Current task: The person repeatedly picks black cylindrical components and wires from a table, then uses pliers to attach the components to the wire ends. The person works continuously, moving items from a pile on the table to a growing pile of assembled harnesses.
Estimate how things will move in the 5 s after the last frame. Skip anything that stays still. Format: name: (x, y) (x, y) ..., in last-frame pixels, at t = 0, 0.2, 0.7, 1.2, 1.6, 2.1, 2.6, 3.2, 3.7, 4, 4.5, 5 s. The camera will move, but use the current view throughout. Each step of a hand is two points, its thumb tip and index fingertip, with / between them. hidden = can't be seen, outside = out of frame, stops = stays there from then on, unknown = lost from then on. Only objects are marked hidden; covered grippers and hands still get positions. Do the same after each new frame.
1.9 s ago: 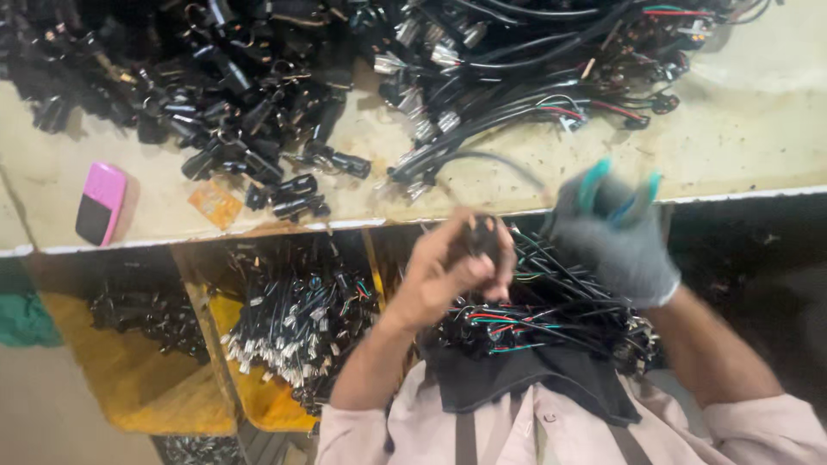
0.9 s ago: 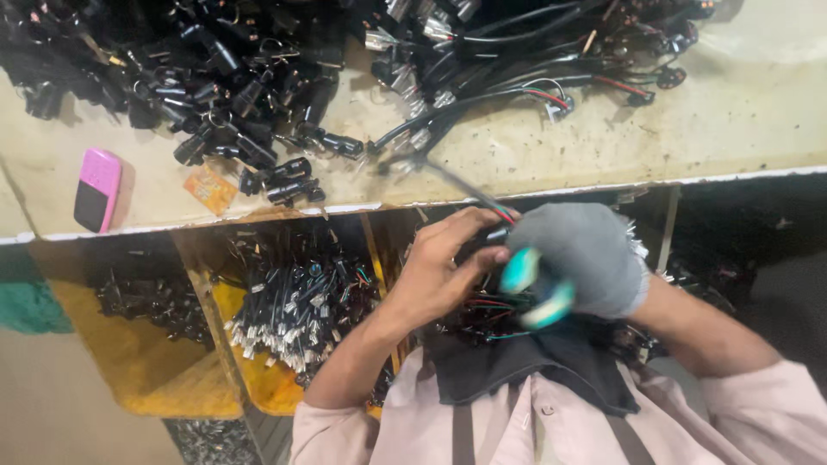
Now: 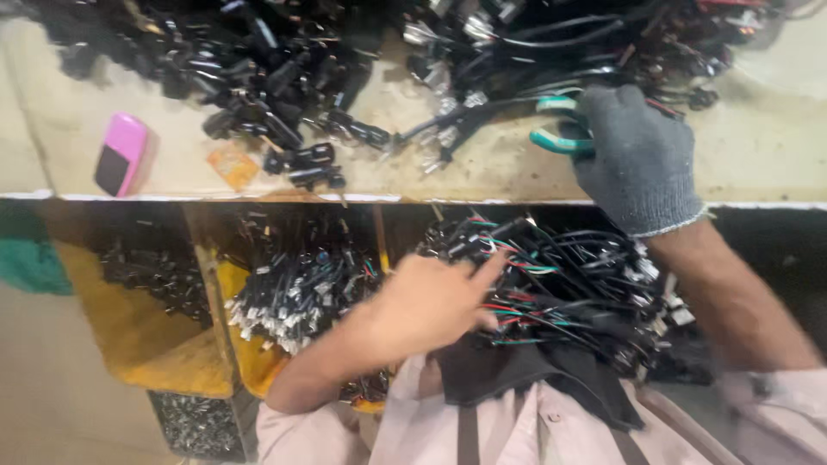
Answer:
teal-handled pliers: (566, 125) (560, 155) (615, 149) (623, 146) (551, 334) (785, 315) (622, 173) (583, 304) (804, 219) (621, 119) (618, 139) (617, 198)
black cylindrical component: hidden hidden (376, 168) (487, 188) (535, 247) (529, 276) hidden hidden hidden hidden hidden hidden
black cylindrical component: hidden hidden (365, 95) (365, 95) (365, 95) (365, 95) (369, 105) (536, 240) (568, 265) hidden hidden hidden
black cylindrical component: hidden hidden hidden hidden hidden hidden hidden hidden hidden hidden (507, 208) (523, 235)
black wire harness: (485, 107) (491, 127) (524, 119) (527, 122) (501, 184) (487, 224) hidden hidden hidden hidden hidden hidden
black wire harness: hidden hidden hidden hidden hidden hidden (543, 120) (494, 181) (514, 197) hidden hidden hidden
black wire harness: hidden hidden hidden hidden hidden hidden hidden hidden hidden (542, 92) (552, 98) (553, 145)
left hand: (468, 278)/(498, 231) (374, 98)/(330, 80) (354, 158)/(342, 125) (474, 192)/(477, 168) (533, 251)/(547, 233) (561, 286)/(566, 243) (383, 114)/(380, 87) (554, 249)/(560, 221) (560, 284)/(580, 240) (414, 139)/(450, 90) (501, 205)/(514, 178) (523, 241)/(547, 222)
right hand: (561, 151)/(577, 120) (578, 161)/(582, 138) (596, 153)/(623, 133) (615, 150)/(635, 139) (550, 289)/(553, 272) (595, 257)/(607, 238) (642, 179)/(652, 168) (580, 263)/(573, 248) (608, 209)/(617, 190) (640, 126)/(645, 114) (625, 141)/(639, 110) (619, 196)/(630, 168)

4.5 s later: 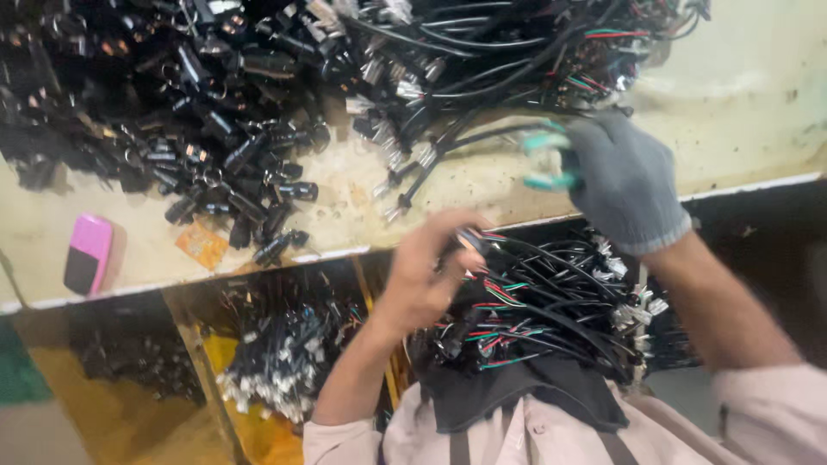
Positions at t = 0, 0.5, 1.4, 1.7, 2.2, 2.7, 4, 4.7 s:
teal-handled pliers: (550, 160) (566, 210) (679, 184) (536, 79) (558, 220) (574, 180) (611, 241) (515, 286)
black cylindrical component: (463, 243) (483, 265) (525, 286) (493, 271) (446, 250) (446, 250) hidden hidden
black cylindrical component: hidden hidden hidden hidden (352, 159) (408, 207) (466, 271) (451, 265)
black wire harness: (485, 134) (497, 172) (466, 233) (530, 238) (530, 238) (530, 238) hidden hidden
black wire harness: hidden hidden hidden hidden (501, 143) (502, 135) (486, 161) (515, 132)
left hand: (456, 241)/(465, 212) (483, 271)/(504, 247) (529, 302)/(527, 234) (434, 266)/(436, 233) (377, 160)/(343, 120) (396, 202)/(418, 200) (480, 266)/(488, 263) (445, 264)/(463, 269)
right hand: (558, 160)/(561, 133) (567, 208)/(570, 182) (552, 216)/(561, 201) (553, 78)/(555, 50) (567, 204)/(565, 187) (562, 190)/(579, 166) (561, 223)/(570, 227) (497, 286)/(495, 256)

